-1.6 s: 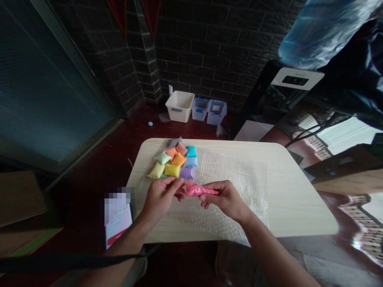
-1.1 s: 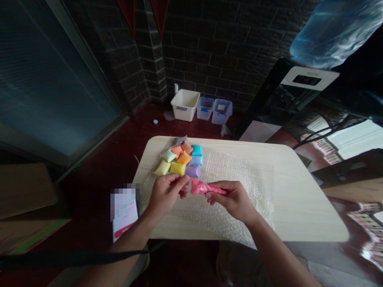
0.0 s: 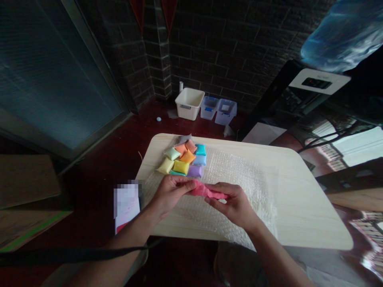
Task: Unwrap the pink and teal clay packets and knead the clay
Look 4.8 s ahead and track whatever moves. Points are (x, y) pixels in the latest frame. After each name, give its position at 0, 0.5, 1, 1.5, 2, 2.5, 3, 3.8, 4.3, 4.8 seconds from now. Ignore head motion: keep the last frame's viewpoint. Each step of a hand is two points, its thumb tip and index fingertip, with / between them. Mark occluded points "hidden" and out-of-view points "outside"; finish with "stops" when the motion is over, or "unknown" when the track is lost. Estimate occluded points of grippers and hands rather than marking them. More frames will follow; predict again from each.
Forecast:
pink clay packet: (203, 191) (205, 191) (205, 188) (204, 185) (206, 189) (208, 200) (206, 191) stops
left hand: (199, 184)/(199, 188) (199, 183)/(188, 192) (195, 185)/(189, 191) (191, 179)/(194, 183) (190, 186)/(193, 192) (198, 203)/(198, 212) (199, 189)/(197, 191) (195, 183)/(193, 184) (191, 182)/(196, 182) (197, 185)/(199, 184)
right hand: (207, 200)/(202, 188) (208, 198)/(201, 191) (208, 196)/(205, 187) (206, 195)/(204, 184) (208, 201)/(208, 187) (215, 205)/(208, 201) (207, 200)/(204, 188) (207, 196)/(205, 185) (209, 193)/(209, 188) (209, 193)/(206, 191)

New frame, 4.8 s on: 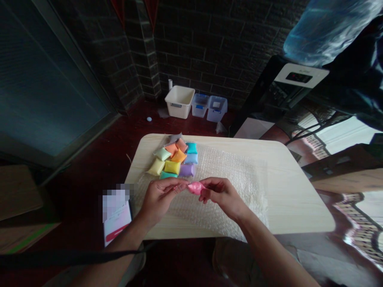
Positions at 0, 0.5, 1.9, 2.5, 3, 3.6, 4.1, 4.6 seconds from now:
pink clay packet: (196, 188) (196, 197) (188, 195) (193, 188) (193, 190) stops
left hand: (187, 185)/(189, 183) (185, 188)/(189, 186) (181, 176)/(175, 191) (186, 181)/(186, 187) (187, 184)/(171, 194) (185, 191)/(184, 195) (183, 187)/(177, 199) (184, 193)/(177, 195)
right hand: (199, 192)/(197, 189) (196, 195)/(193, 201) (188, 202)/(187, 194) (194, 195)/(194, 186) (195, 193)/(194, 186) (199, 196)/(190, 189) (196, 196)/(192, 189) (199, 194)/(193, 188)

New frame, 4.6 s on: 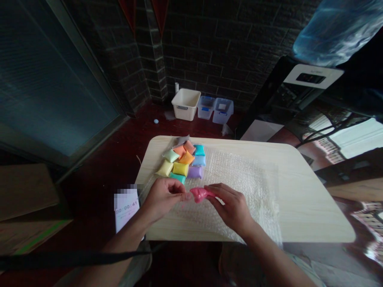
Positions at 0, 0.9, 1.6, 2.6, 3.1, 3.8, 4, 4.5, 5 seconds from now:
pink clay packet: (201, 194) (200, 194) (201, 195) (203, 197) (204, 208) (201, 202) (200, 206) (207, 208) (204, 204)
left hand: (194, 195)/(186, 197) (200, 198)/(195, 203) (195, 191)/(192, 207) (198, 205)/(193, 214) (195, 205)/(190, 221) (198, 206)/(196, 219) (192, 200)/(195, 199) (196, 201)/(200, 199) (194, 201)/(197, 203)
right hand: (208, 196)/(203, 190) (204, 198)/(199, 195) (201, 199)/(201, 204) (201, 199)/(210, 208) (203, 214)/(191, 200) (201, 206)/(193, 198) (200, 206)/(190, 200) (211, 203)/(204, 194) (208, 193)/(206, 195)

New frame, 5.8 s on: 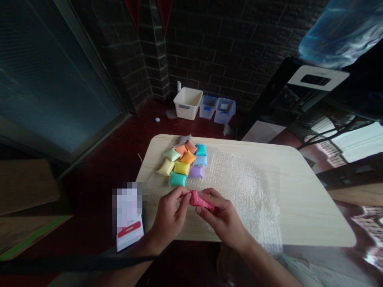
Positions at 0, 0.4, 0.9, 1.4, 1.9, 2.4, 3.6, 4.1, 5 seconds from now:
left hand: (191, 194)/(192, 201) (191, 195)/(194, 202) (192, 193)/(195, 198) (192, 195)/(195, 202) (195, 195)/(198, 194) (192, 192)/(197, 194) (192, 192)/(196, 196) (196, 194)/(193, 185) (188, 187)/(181, 207)
right hand: (197, 209)/(191, 194) (199, 210)/(193, 208) (201, 208)/(193, 198) (200, 212)/(191, 207) (200, 215)/(196, 214) (200, 213)/(194, 207) (197, 217)/(190, 215) (200, 209)/(190, 205) (199, 207)/(201, 207)

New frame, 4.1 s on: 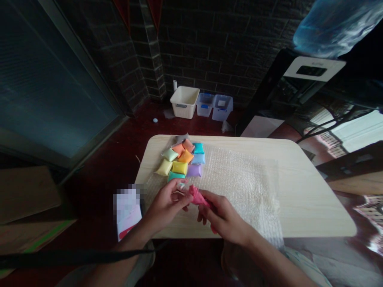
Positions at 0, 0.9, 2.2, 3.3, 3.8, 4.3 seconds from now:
pink clay packet: (199, 199) (198, 203) (188, 194) (198, 193) stops
left hand: (194, 194)/(191, 185) (186, 187)/(180, 207) (185, 182)/(180, 192) (191, 189)/(186, 185) (189, 189)/(184, 202) (191, 189)/(187, 197)
right hand: (199, 209)/(189, 206) (197, 207)/(200, 206) (194, 206)/(190, 205) (198, 215)/(199, 183) (202, 198)/(205, 214) (202, 198)/(205, 193)

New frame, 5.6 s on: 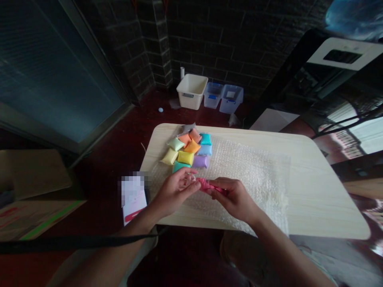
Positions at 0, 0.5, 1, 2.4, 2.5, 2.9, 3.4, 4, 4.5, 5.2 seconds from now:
pink clay packet: (205, 185) (205, 185) (204, 188) (209, 183) (208, 181) (214, 189) (223, 197) (224, 195) (221, 191) (215, 190)
left hand: (200, 184)/(198, 175) (198, 182)/(191, 175) (201, 178)/(199, 178) (194, 175)/(192, 194) (191, 172)/(190, 193) (204, 190)/(207, 184) (214, 199)/(209, 201) (217, 197)/(211, 198) (212, 189)/(214, 194) (210, 186)/(209, 196)
right hand: (208, 191)/(201, 187) (210, 192)/(203, 190) (210, 190)/(201, 194) (212, 180)/(209, 195) (213, 179)/(210, 193) (215, 176)/(210, 193) (223, 207)/(217, 193) (225, 202)/(221, 191) (225, 193)/(222, 190) (224, 184)/(216, 186)

